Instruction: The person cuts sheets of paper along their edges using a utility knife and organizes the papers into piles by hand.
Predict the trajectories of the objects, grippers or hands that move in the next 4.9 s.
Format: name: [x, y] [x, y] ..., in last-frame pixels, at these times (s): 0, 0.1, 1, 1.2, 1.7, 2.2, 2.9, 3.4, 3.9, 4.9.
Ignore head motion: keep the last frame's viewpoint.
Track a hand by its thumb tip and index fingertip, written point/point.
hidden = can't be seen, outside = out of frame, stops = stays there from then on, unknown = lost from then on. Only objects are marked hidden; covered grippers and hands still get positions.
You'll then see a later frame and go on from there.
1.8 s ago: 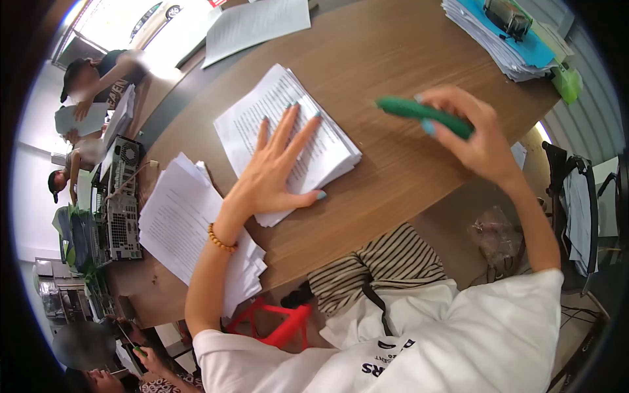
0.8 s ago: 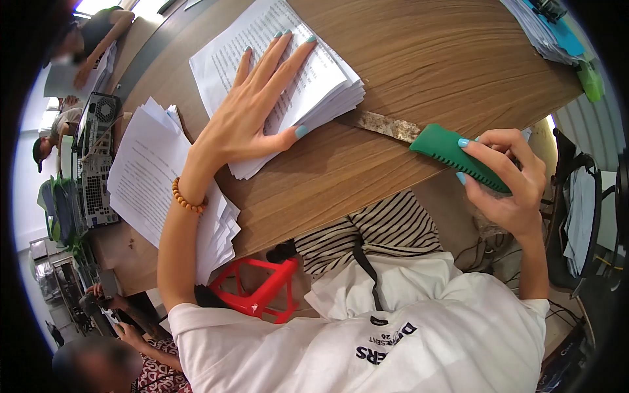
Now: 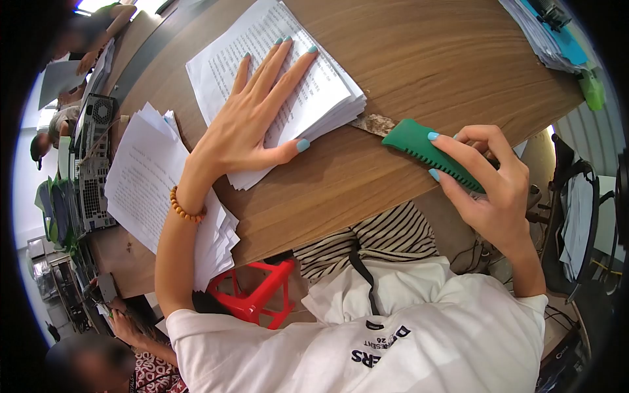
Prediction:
green utility knife: [405, 137] [412, 133] [405, 114] [404, 114] [405, 114] [403, 116] [400, 113] [404, 113] [400, 114] [334, 30]
thick bundle of printed papers: [275, 90] [275, 90] [275, 90] [275, 90] [257, 89] [216, 86] [43, 213] [170, 197] [152, 203] [152, 203]
left hand: [295, 145]/[309, 57] [295, 144]/[308, 56] [270, 89]/[360, 45] [281, 96]/[345, 70] [291, 96]/[330, 63] [193, 118]/[206, 80] unknown
right hand: [445, 171]/[442, 141] [455, 167]/[448, 135] [446, 151]/[438, 119] [445, 150]/[437, 120] [446, 151]/[438, 120] [443, 150]/[438, 119] [442, 145]/[434, 115] [444, 147]/[437, 116] [444, 148]/[439, 117] [375, 47]/[362, 21]

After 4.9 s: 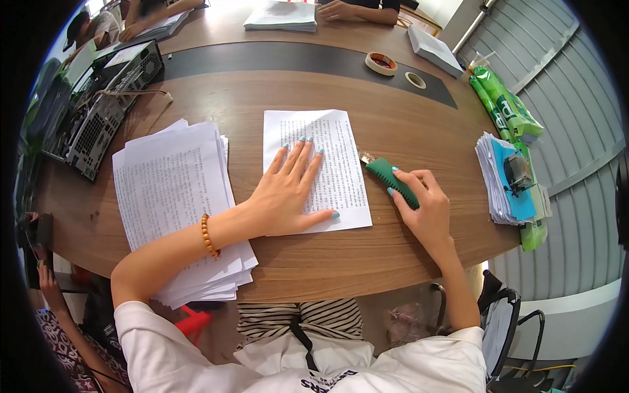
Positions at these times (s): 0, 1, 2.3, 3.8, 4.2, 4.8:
green utility knife: [379, 168] [371, 137] [443, 133] [318, 132] [373, 95] [402, 132]
printed paper sheet: [172, 192] [172, 192] [172, 192] [170, 210] [221, 139] [301, 173]
left hand: [331, 213]/[312, 155] [329, 210]/[312, 152] [326, 218]/[319, 158] [126, 247]/[120, 259] [308, 121]/[263, 123] [324, 190]/[310, 143]
right hand: [396, 191]/[399, 172] [386, 156]/[388, 138] [450, 154]/[455, 140] [339, 147]/[327, 158] [385, 116]/[371, 124] [412, 163]/[419, 141]

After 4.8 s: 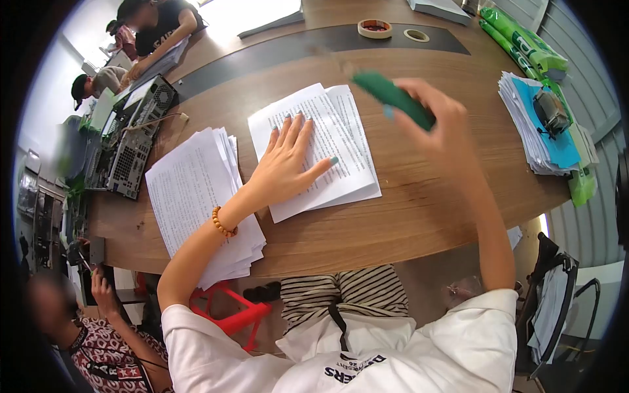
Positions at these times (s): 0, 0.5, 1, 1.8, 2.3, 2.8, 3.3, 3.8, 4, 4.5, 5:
green utility knife: [374, 84] [428, 234] [413, 220] [404, 184] [386, 161] [359, 109] [360, 97] [411, 67] [388, 72] [368, 86] [365, 92]
printed paper sheet: [195, 199] [195, 199] [195, 199] [195, 199] [195, 199] [195, 199] [195, 199] [195, 199] [195, 199] [195, 199] [175, 215]
left hand: [326, 164]/[307, 123] [331, 167]/[309, 124] [333, 168]/[309, 125] [334, 170]/[308, 125] [333, 170]/[310, 125] [334, 170]/[309, 125] [334, 170]/[309, 125] [334, 171]/[309, 125] [339, 172]/[325, 124] [157, 209]/[147, 228] [135, 214]/[135, 230]
right hand: [394, 114]/[397, 89] [438, 254]/[448, 228] [427, 241]/[434, 216] [420, 205]/[421, 177] [405, 177]/[405, 150] [374, 121]/[378, 102] [376, 109]/[376, 89] [420, 81]/[425, 66] [403, 83]/[408, 76] [389, 97]/[391, 88] [387, 103]/[389, 93]

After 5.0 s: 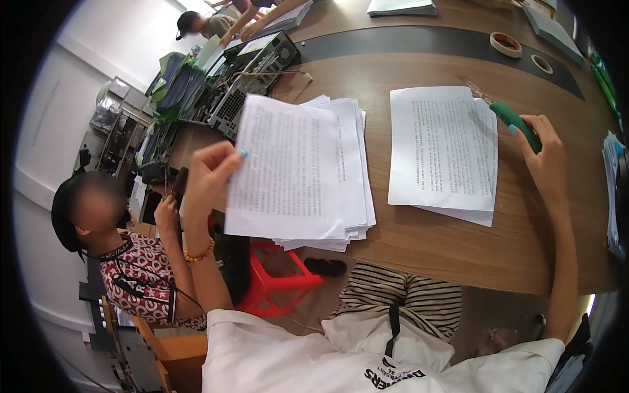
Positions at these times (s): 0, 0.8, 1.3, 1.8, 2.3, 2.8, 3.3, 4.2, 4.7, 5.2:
green utility knife: [501, 111] [533, 103] [533, 176] [526, 255] [523, 247] [516, 228] [511, 210] [484, 127] [492, 73] [458, 95]
printed paper sheet: [290, 169] [432, 168] [431, 161] [429, 154] [429, 154] [429, 154] [429, 154] [429, 154] [429, 154] [443, 164]
left hand: [241, 155]/[235, 171] [454, 128]/[421, 125] unknown
right hand: [519, 129]/[522, 120] [543, 120]/[549, 115] [545, 204]/[554, 168] [529, 279]/[546, 256] [525, 273]/[542, 249] [520, 256]/[535, 230] [521, 233]/[530, 205] [498, 142]/[501, 123] [500, 86]/[509, 82] [469, 112]/[480, 96]

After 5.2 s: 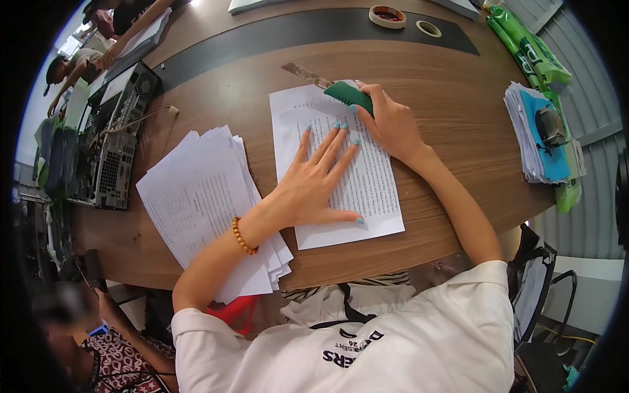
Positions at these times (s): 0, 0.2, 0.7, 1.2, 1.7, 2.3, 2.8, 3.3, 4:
green utility knife: [340, 92] [364, 71] [368, 72] [367, 73] [377, 66] [429, 209] [426, 251] [415, 245] [407, 221]
printed paper sheet: [203, 211] [203, 211] [203, 211] [200, 236] [312, 145] [323, 155] stops
left hand: [358, 219]/[354, 144] [352, 188]/[347, 127] [173, 229]/[157, 241] [171, 270]/[169, 281] [350, 164]/[329, 162] [338, 197]/[344, 127] unknown
right hand: [355, 107]/[365, 88] [374, 90]/[386, 76] [382, 89]/[391, 77] [381, 90]/[390, 78] [388, 84]/[397, 73] [439, 230]/[453, 207] [434, 265]/[447, 249] [423, 263]/[438, 245] [418, 241]/[432, 224]

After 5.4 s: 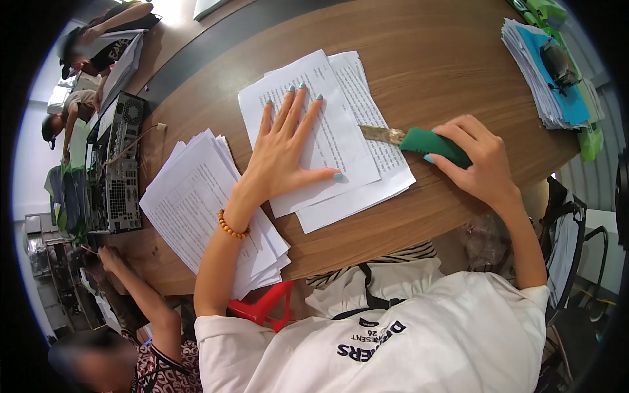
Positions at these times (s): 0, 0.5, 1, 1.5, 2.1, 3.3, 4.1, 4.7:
green utility knife: [418, 141] [413, 135] [367, 84] [352, 32] [341, 50] [348, 40] [351, 34] [351, 33]
paper sheet with printed table: [201, 210] [201, 210] [201, 210] [201, 210] [212, 215] [137, 197] [205, 222] [155, 228]
left hand: [340, 179]/[317, 102] [340, 180]/[318, 102] [336, 176]/[315, 101] [333, 166]/[310, 95] [178, 254]/[169, 260] [105, 237]/[58, 196] [181, 255]/[178, 247] [122, 250]/[124, 262]
right hand: [433, 157]/[439, 135] [427, 153]/[434, 131] [385, 97]/[391, 78] [366, 41]/[373, 26] [362, 57]/[363, 40] [365, 51]/[370, 35] [367, 41]/[373, 29] [367, 42]/[373, 29]

